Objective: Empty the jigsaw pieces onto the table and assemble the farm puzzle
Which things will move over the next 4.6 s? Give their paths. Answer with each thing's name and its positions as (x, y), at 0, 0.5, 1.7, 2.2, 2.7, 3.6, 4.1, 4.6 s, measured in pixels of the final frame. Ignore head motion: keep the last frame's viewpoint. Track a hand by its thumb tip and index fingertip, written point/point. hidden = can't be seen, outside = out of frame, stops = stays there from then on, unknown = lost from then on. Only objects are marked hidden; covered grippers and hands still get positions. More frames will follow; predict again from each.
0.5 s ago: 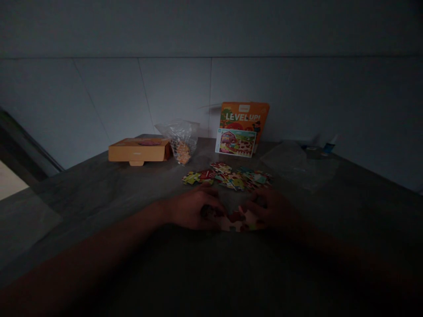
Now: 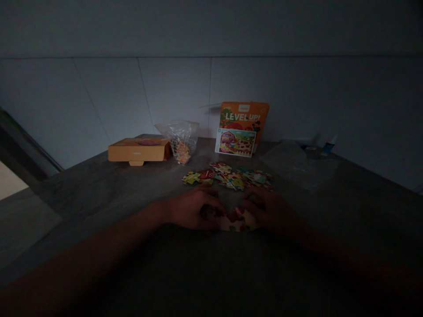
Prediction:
pink and yellow jigsaw piece: (249, 218) (252, 229) (236, 243) (224, 247) (224, 250) (236, 259) (240, 258) (238, 255)
pink and red jigsaw piece: (231, 223) (228, 220) (220, 220) (222, 221) (222, 221) (225, 221) stops
left hand: (217, 230)/(228, 218) (219, 229)/(228, 217) (204, 220)/(221, 214) (212, 222)/(226, 215) (211, 224)/(224, 219) (213, 227)/(226, 218) (213, 228)/(226, 218) (213, 223)/(225, 214)
right hand: (244, 202)/(244, 205) (245, 213)/(238, 214) (241, 233)/(235, 231) (239, 249)/(228, 241) (247, 257)/(226, 254) (247, 267)/(227, 248) (255, 269)/(233, 244) unknown

